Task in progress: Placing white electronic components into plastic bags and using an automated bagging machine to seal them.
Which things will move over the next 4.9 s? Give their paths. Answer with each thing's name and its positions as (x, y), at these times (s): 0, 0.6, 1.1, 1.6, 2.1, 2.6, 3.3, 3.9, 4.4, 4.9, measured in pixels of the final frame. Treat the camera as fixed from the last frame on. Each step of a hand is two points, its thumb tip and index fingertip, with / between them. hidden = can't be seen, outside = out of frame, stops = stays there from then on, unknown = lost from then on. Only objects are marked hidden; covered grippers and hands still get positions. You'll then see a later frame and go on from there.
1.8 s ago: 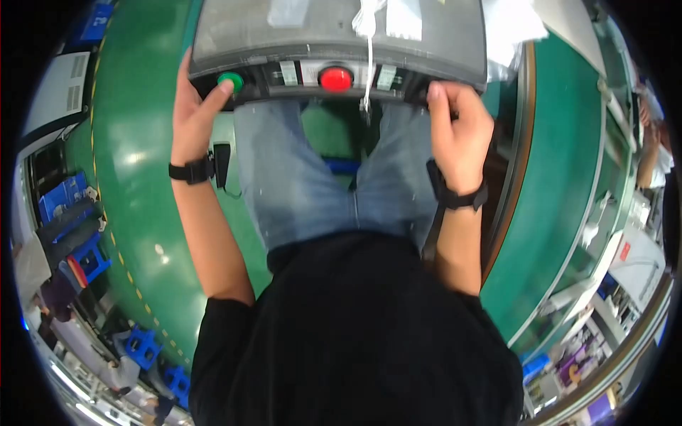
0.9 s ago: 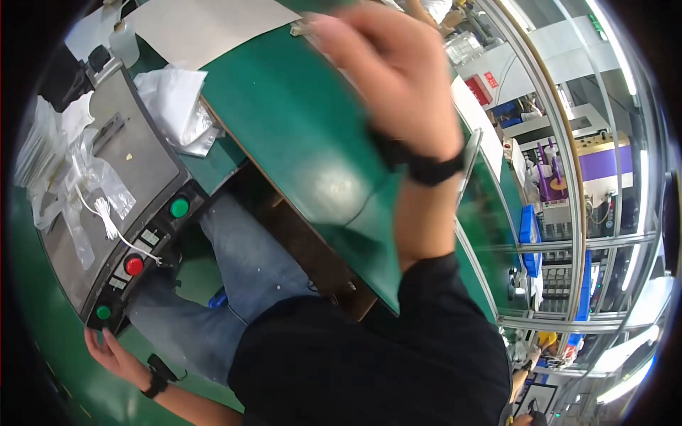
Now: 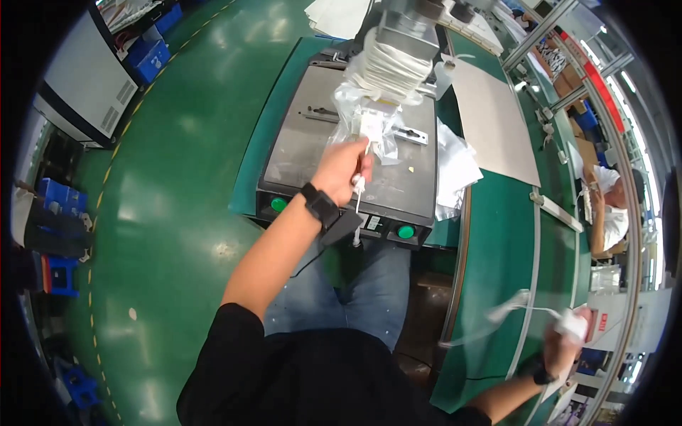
white power adapter with cord: (371, 124) (263, 266) (244, 240) (252, 200) (252, 197) (265, 217) (300, 144) (323, 133) (290, 229) (229, 258)
white power adapter with cord: (572, 325) (376, 126) (369, 129) (369, 129) (369, 129) (369, 129) (369, 129) (367, 123) (293, 197) (221, 280)
white power adapter with cord: hidden hidden hidden hidden (557, 261) (557, 261) (557, 261) (571, 264) (495, 247) (383, 125)
left hand: (365, 144)/(372, 150) (295, 282)/(295, 293) (270, 248)/(271, 264) (268, 207)/(272, 221) (271, 205)/(275, 218) (283, 220)/(310, 224) (316, 146)/(331, 144) (330, 134)/(347, 137) (328, 226)/(355, 226) (265, 257)/(285, 260)
right hand: (568, 335)/(576, 306) (376, 122)/(387, 119) (380, 113)/(387, 100) (411, 224)/(407, 227) (392, 246)/(386, 247) (384, 340)/(380, 347) (586, 285)/(586, 274) (566, 265)/(566, 259) (503, 258)/(492, 253) (369, 135)/(377, 125)

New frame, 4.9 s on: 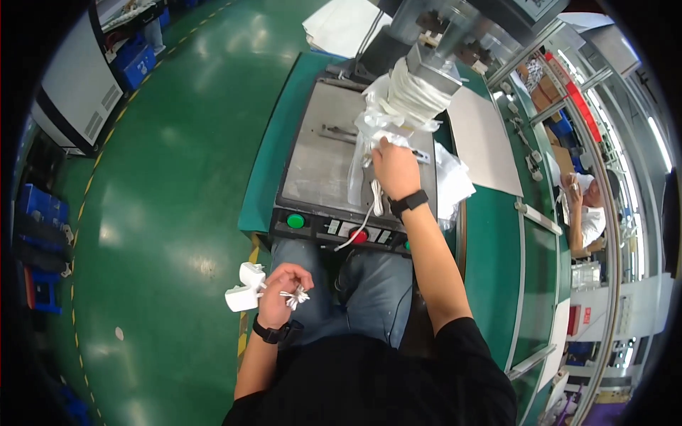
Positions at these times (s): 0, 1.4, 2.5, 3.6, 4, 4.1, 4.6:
white power adapter with cord: (252, 275) (270, 264) (324, 161) (262, 276) (255, 267) (256, 268) (233, 259)
white power adapter with cord: (242, 298) (274, 294) (313, 170) (249, 296) (245, 288) (249, 289) (240, 267)
white power adapter with cord: (390, 143) (371, 141) (371, 141) (246, 287) (241, 281) (244, 282) (235, 251)
white power adapter with cord: hidden (571, 262) (588, 291) (386, 140) (382, 146) (381, 145) (388, 149)
left hand: (284, 273)/(303, 274) (295, 250)/(316, 251) (353, 157)/(360, 160) (284, 277)/(303, 280) (281, 269)/(296, 272) (283, 268)/(297, 271) (275, 224)/(287, 227)
right hand: (376, 152)/(383, 142) (404, 339)/(405, 311) (574, 286)/(581, 285) (385, 135)/(388, 125) (386, 140)/(393, 134) (385, 138)/(393, 133) (420, 218)/(416, 225)

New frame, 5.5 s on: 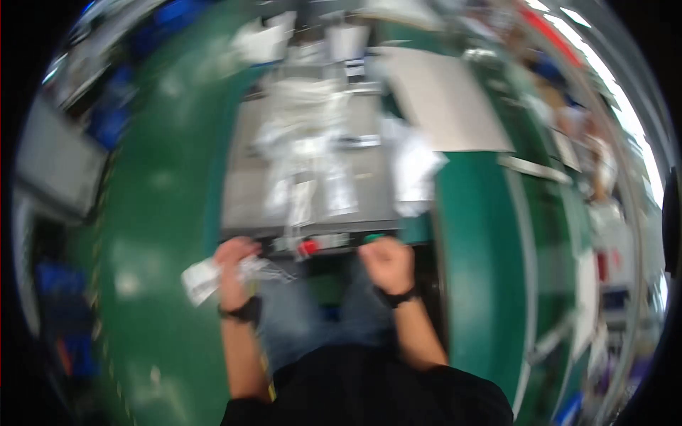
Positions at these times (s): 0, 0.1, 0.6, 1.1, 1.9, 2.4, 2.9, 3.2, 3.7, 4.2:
white power adapter with cord: (200, 281) (184, 292) (190, 285) (205, 254) (236, 197) (194, 327) (198, 322) (199, 321) (200, 317) (202, 314)
white power adapter with cord: (200, 285) (184, 296) (189, 288) (202, 253) (232, 191) (191, 311) (187, 314) (193, 320) (195, 321) (188, 296)
white power adapter with cord: (199, 277) (183, 287) (190, 282) hidden hidden hidden hidden hidden hidden hidden
white power adapter with cord: (307, 151) (307, 151) (307, 151) (307, 151) (294, 147) (188, 291) (193, 286) (200, 290) (202, 293) (194, 267)
white power adapter with cord: hidden hidden (537, 259) (537, 259) (444, 217) (295, 149) (285, 144) (304, 148) stops
left hand: (232, 254)/(237, 249) (213, 259)/(220, 255) (220, 249)/(233, 252) (222, 203)/(238, 197) (285, 169)/(308, 171) (219, 313)/(243, 301) (211, 308)/(233, 296) (211, 313)/(225, 284) (213, 295)/(215, 265) (224, 265)/(229, 248)
right hand: (357, 249)/(365, 255) (347, 253)/(354, 258) (341, 276)/(344, 274) (567, 249)/(567, 244) (463, 229)/(453, 224) (302, 158)/(311, 146) (294, 173)/(301, 142) (327, 182)/(330, 164) (325, 262)/(333, 253) (352, 242)/(356, 239)

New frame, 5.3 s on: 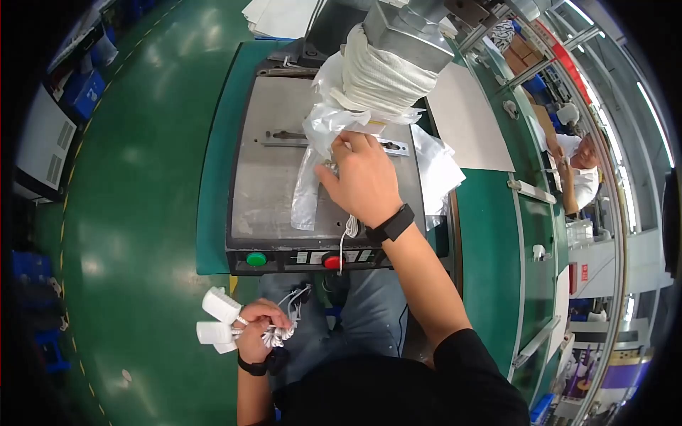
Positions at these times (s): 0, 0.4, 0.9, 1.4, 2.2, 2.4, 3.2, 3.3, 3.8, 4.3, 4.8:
white power adapter with cord: (225, 343) (213, 326) (213, 322) (201, 330) (222, 356) (269, 394) hidden hidden hidden hidden hidden
white power adapter with cord: (212, 332) (201, 308) (198, 302) (185, 317) (203, 342) (248, 376) hidden hidden hidden hidden hidden
white power adapter with cord: (222, 306) (208, 268) (204, 261) (187, 282) (203, 309) (255, 322) hidden hidden hidden hidden hidden
white power adapter with cord: (345, 145) (346, 148) (346, 148) (346, 148) (346, 148) (346, 148) (346, 148) (346, 148) (346, 148) (354, 173) (241, 312)
white power adapter with cord: (538, 252) (538, 252) (538, 252) (538, 252) (538, 252) (538, 252) (538, 252) (538, 252) (523, 261) (499, 273) (341, 143)
left hand: (265, 323)/(276, 314) (251, 280)/(261, 266) (248, 273)/(258, 263) (225, 289)/(233, 283) (244, 312)/(262, 290) (307, 336)/(302, 270) (331, 271)/(336, 278) (289, 276)/(299, 282) (334, 179)/(337, 172) (334, 202)/(355, 207) (261, 318)/(285, 321)
right hand: (323, 170)/(336, 143) (387, 207)/(393, 206) (394, 250)/(390, 261) (422, 227)/(423, 239) (366, 306)/(368, 279) (305, 375)/(276, 303) (540, 386)/(541, 388) (550, 346)/(550, 347) (541, 285)/(549, 277) (504, 299)/(494, 290) (341, 161)/(349, 146)

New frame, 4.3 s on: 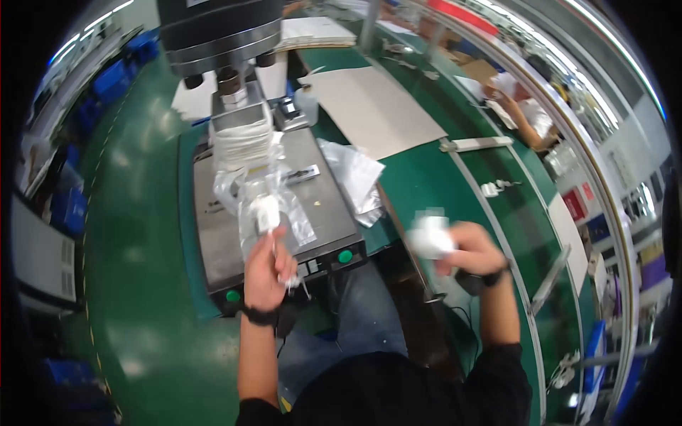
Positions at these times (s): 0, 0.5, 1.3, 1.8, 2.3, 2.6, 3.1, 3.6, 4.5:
white power adapter with cord: (266, 213) (234, 344) (178, 316) (222, 349) (218, 245) (221, 228) (218, 357) (206, 347) (221, 314)
white power adapter with cord: (430, 236) (264, 191) (263, 195) (263, 195) (263, 195) (259, 195) (207, 343) (199, 325) (211, 283)
white power adapter with cord: (489, 190) (489, 190) (489, 190) (489, 190) (546, 201) (381, 228) (279, 184) (265, 194) (265, 194)
white power adapter with cord: hidden hidden hidden hidden hidden (497, 241) (497, 241) (497, 241) (518, 249)
left hand: (263, 239)/(281, 237) (252, 345)/(273, 343) (200, 311)/(211, 309) (228, 319)/(255, 307) (246, 224)/(260, 216) (253, 214)/(272, 212) (237, 339)/(254, 352) (217, 308)/(240, 307) (232, 274)/(249, 262)
right hand: (439, 259)/(431, 254) (268, 205)/(270, 191) (341, 246)/(329, 241) (510, 219)/(507, 205) (546, 205)/(533, 199) (394, 235)/(385, 232) (266, 204)/(268, 188) (333, 226)/(337, 232) (515, 257)/(518, 251)

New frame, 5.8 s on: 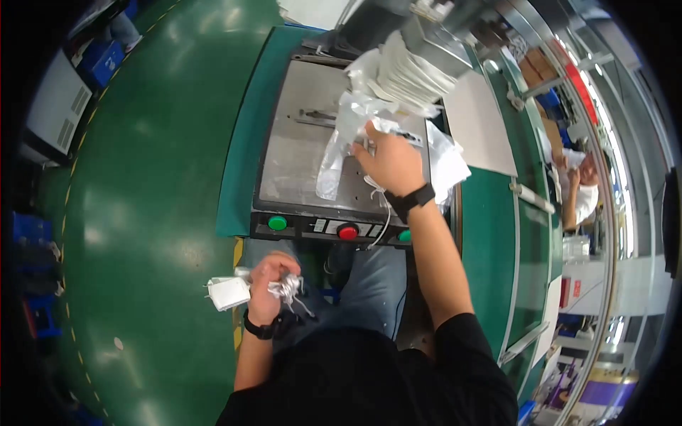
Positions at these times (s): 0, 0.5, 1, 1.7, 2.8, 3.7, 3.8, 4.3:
white power adapter with cord: (228, 293) (215, 262) (285, 278) (262, 168) hidden hidden hidden hidden
white power adapter with cord: (378, 128) (370, 135) (370, 135) (370, 135) (224, 277) (249, 219) (229, 245) (251, 255)
white power adapter with cord: hidden (540, 252) (540, 252) (546, 245) (371, 131) (372, 152) stops
left hand: (262, 263)/(291, 268) (249, 228)/(271, 231) (296, 240)/(330, 247) (305, 154)/(323, 160) (254, 275)/(279, 279) (276, 208)/(289, 212) (271, 212)/(284, 210) (311, 234)/(319, 208)
right hand: (363, 149)/(374, 133) (413, 241)/(403, 247) (550, 259)/(542, 254) (540, 252)/(544, 246) (349, 146)/(365, 135) (407, 226)/(409, 237) (403, 223)/(405, 231) (389, 253)/(388, 250)

